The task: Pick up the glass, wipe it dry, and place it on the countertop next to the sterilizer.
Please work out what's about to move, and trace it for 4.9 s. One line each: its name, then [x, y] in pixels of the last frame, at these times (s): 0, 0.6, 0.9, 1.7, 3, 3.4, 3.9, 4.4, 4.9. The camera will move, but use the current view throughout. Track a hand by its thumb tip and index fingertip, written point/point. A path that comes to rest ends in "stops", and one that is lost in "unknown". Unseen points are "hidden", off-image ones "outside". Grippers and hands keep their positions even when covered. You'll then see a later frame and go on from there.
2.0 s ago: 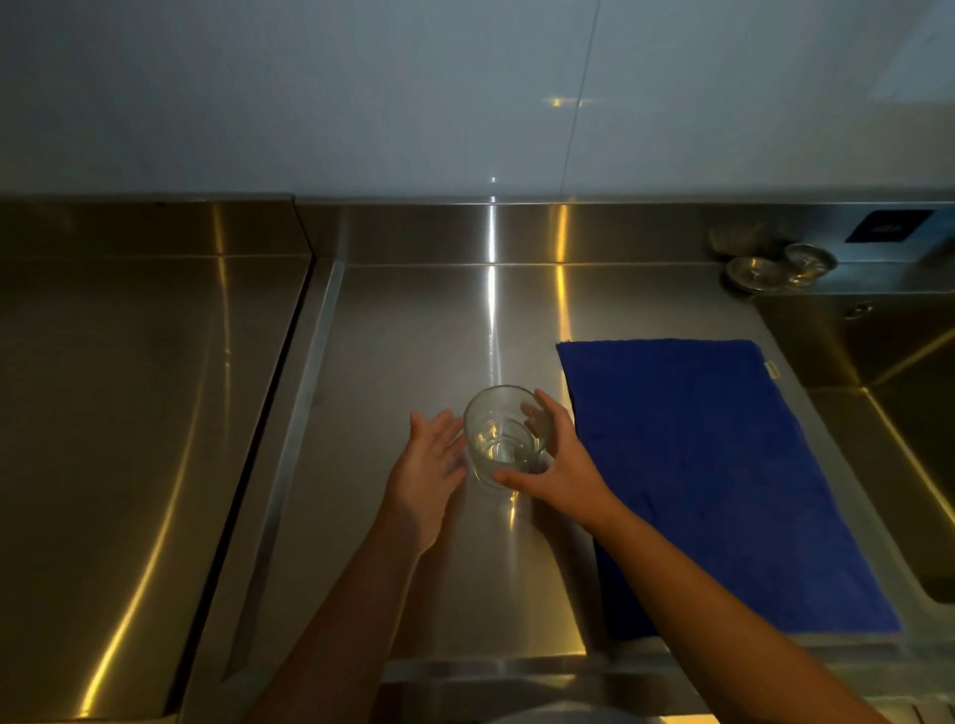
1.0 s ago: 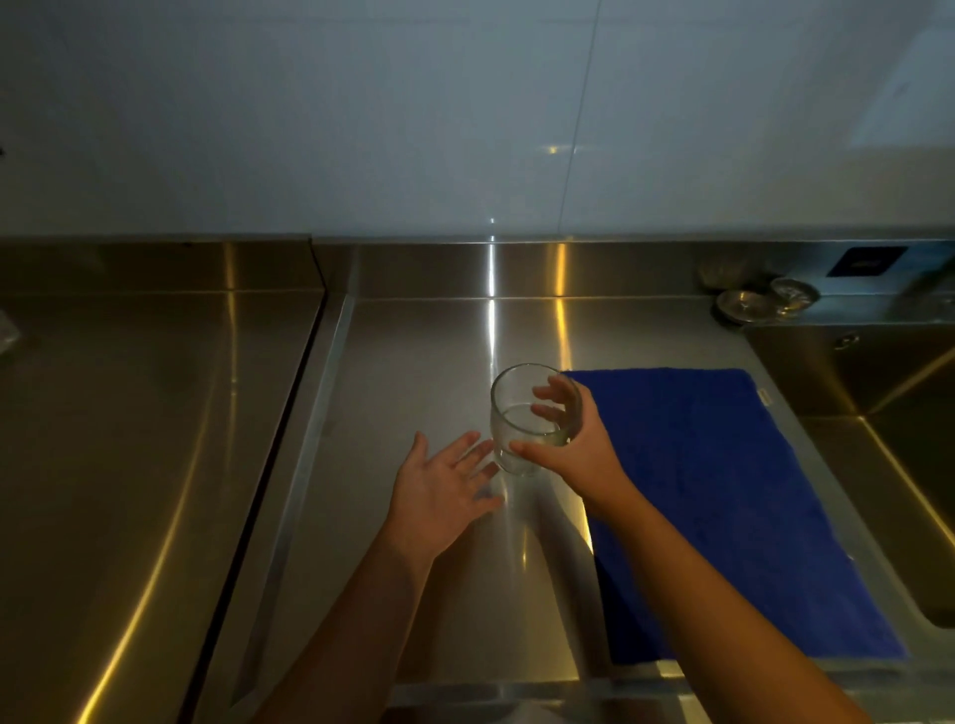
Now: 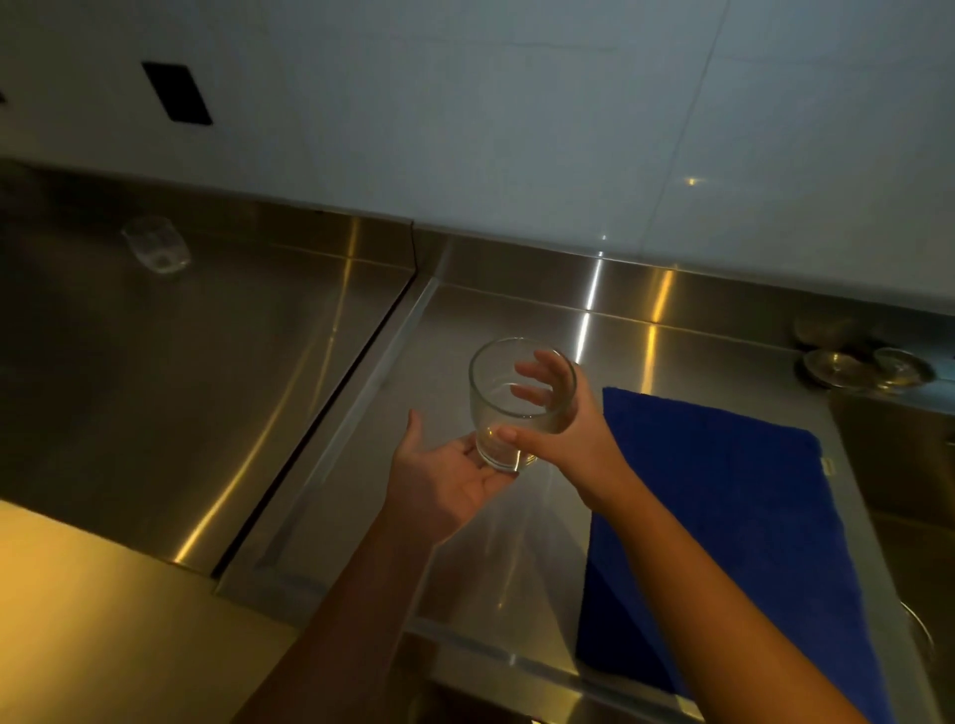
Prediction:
clear drinking glass: [519, 402] [433, 422] [276, 445] outside outside outside outside outside outside
left hand: [423, 405]/[510, 439] [321, 451]/[436, 454] [141, 512]/[276, 482] outside outside outside outside outside outside
right hand: [494, 436]/[527, 352] [413, 473]/[427, 374] [215, 520]/[246, 403] outside outside outside outside outside outside

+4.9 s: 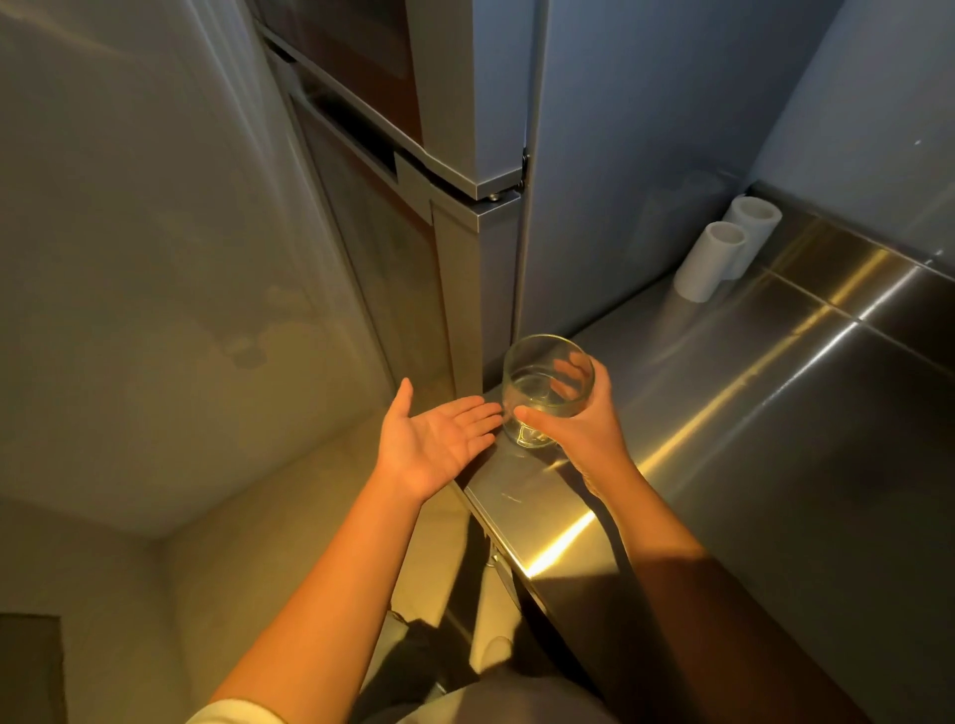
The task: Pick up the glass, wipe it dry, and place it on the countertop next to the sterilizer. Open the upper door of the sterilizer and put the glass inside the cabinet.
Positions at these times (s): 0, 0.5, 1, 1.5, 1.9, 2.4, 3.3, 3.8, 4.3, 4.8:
left hand: [416, 375]/[484, 407] [410, 377]/[480, 401] [461, 372]/[448, 339] [426, 369]/[413, 302] [278, 318]/[274, 265] [122, 245]/[129, 198] [185, 130]/[190, 85] outside [181, 9]/outside [182, 0]/outside
right hand: [514, 410]/[567, 348] [500, 413]/[558, 353] [515, 409]/[571, 338] [438, 381]/[459, 308] [291, 328]/[301, 262] [136, 268]/[152, 210] [180, 129]/[203, 88] [215, 71]/[248, 32] [241, 34]/[272, 31] [293, 47]/[332, 78]

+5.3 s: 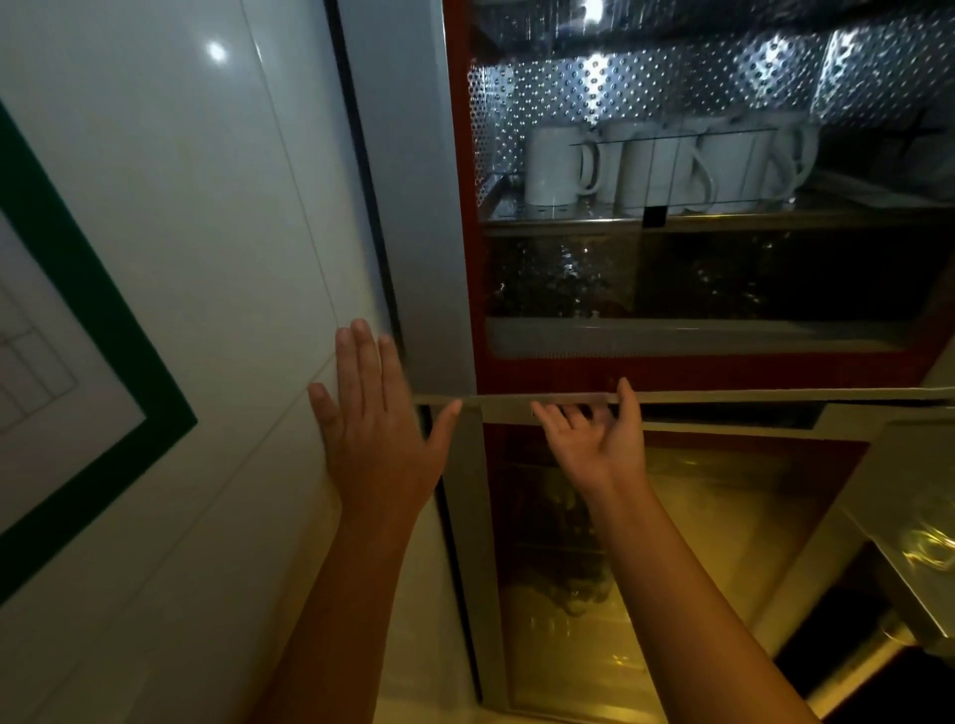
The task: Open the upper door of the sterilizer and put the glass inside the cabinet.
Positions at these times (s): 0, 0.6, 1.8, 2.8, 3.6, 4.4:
sterilizer upper door with red-framed glass window: [679, 194] [688, 205] [822, 246] [909, 258] outside outside
left hand: [450, 389]/[371, 338] [472, 460]/[380, 387] outside/[520, 720] unknown
right hand: [614, 381]/[586, 395] [620, 431]/[602, 440] outside unknown

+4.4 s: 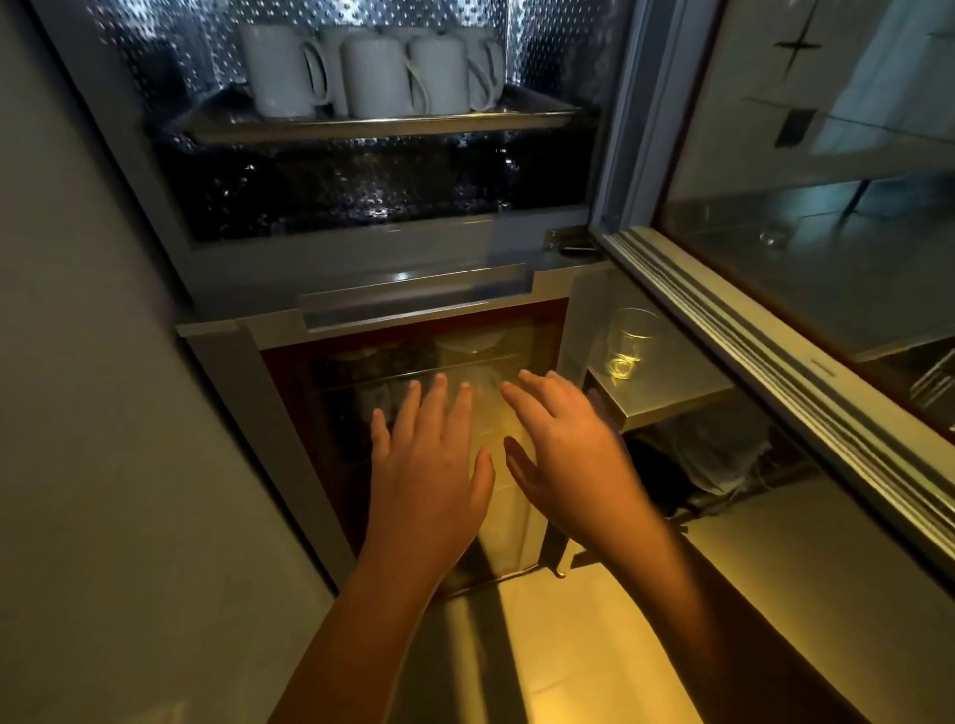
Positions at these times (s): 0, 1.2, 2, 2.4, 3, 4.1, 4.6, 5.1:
clear drinking glass: [628, 345] [628, 345] [628, 345] [628, 345] [634, 344] [643, 357] [623, 365] [593, 327]
left hand: [485, 452]/[463, 384] [563, 342]/[555, 316] [598, 377]/[587, 372] [626, 368]/[623, 352] [617, 373]/[619, 366] [612, 379]/[616, 360] [583, 379]/[590, 367] [540, 327]/[562, 319]
right hand: [498, 436]/[497, 371] [560, 376]/[567, 333] [603, 384]/[622, 359] [626, 359]/[652, 332] [625, 354]/[665, 327] [614, 350]/[671, 336] [586, 366]/[646, 343] [555, 335]/[619, 298]

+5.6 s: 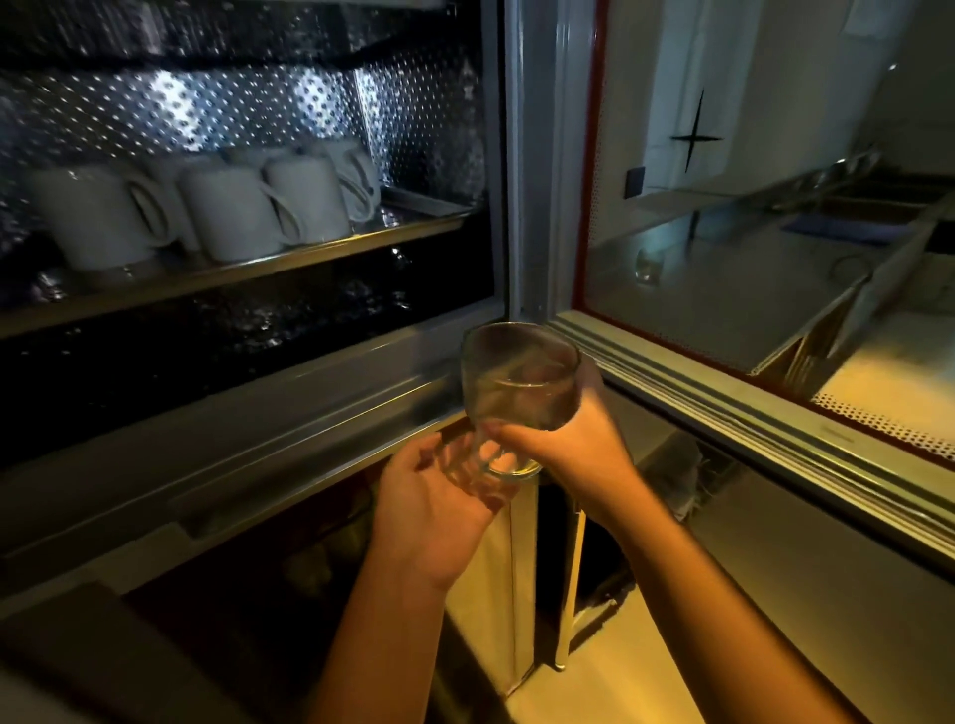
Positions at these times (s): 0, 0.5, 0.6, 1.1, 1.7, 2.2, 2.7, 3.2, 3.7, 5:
clear drinking glass: [519, 397] [444, 332] [428, 309] [341, 236] [136, 197] [35, 191] [4, 195] outside outside [2, 230]
left hand: [445, 431]/[489, 417] [378, 371]/[433, 358] [362, 351]/[421, 343] [266, 277]/[331, 283] [43, 249]/[164, 268] outside/[81, 290] outside/[48, 312] outside/[46, 288] outside outside
right hand: [480, 431]/[528, 349] [406, 369]/[450, 281] [389, 346]/[432, 259] [313, 261]/[345, 187] [104, 210]/[144, 144] outside/[48, 131] outside/[12, 134] outside outside outside/[66, 176]

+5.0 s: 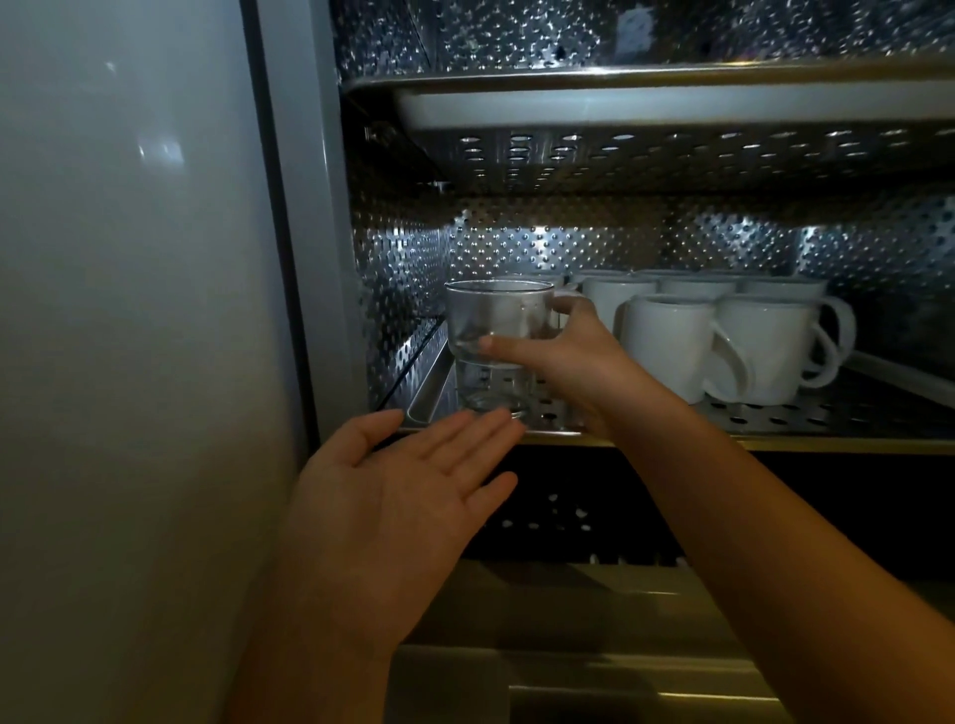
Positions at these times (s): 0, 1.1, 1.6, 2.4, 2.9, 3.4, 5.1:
clear drinking glass: [498, 346] [535, 371] hidden hidden hidden hidden hidden
left hand: [422, 432]/[479, 396] outside/[932, 617] unknown
right hand: [475, 336]/[542, 294] outside unknown

